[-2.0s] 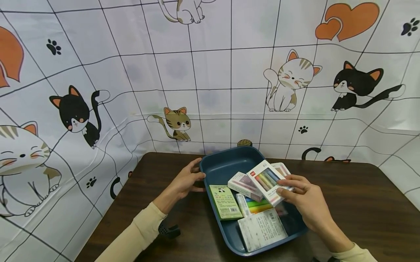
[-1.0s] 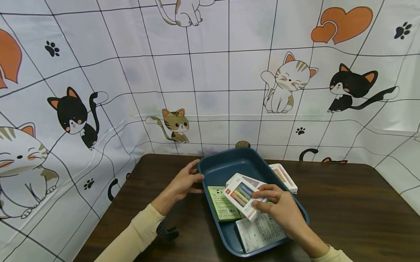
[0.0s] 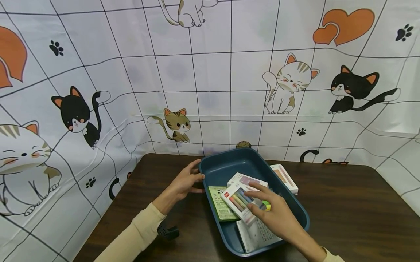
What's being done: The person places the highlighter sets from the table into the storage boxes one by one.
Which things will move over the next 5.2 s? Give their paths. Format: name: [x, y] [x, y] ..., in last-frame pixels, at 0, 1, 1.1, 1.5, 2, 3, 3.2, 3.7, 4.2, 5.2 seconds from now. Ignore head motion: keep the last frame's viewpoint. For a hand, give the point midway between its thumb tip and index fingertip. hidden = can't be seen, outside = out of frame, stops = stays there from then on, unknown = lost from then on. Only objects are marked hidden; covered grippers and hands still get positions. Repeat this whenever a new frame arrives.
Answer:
right hand: [243, 198] [262, 179] [263, 178] [270, 176] [278, 171] [287, 172] [285, 175] [280, 183] [280, 187] [283, 188]

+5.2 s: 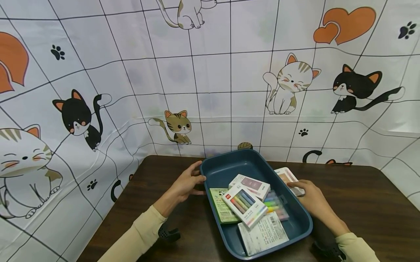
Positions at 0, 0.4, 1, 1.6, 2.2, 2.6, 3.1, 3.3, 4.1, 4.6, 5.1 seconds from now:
white highlighter box with peach label: [289, 181] [290, 180] [293, 181] [293, 181] [298, 178] [303, 171] [301, 168] [300, 168] [283, 174] [264, 192] [254, 203]
right hand: [285, 190] [287, 190] [289, 188] [288, 187] [294, 181] [299, 174] [298, 169] [296, 169] [279, 176] [261, 195] [252, 207]

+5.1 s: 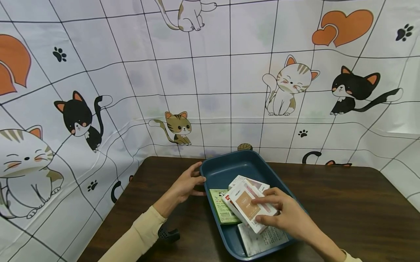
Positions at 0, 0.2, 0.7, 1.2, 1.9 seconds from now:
white highlighter box with peach label: [253, 205] [250, 208] [246, 217] [247, 229] [247, 229]
right hand: [251, 209] [249, 212] [245, 218] [256, 201] unknown

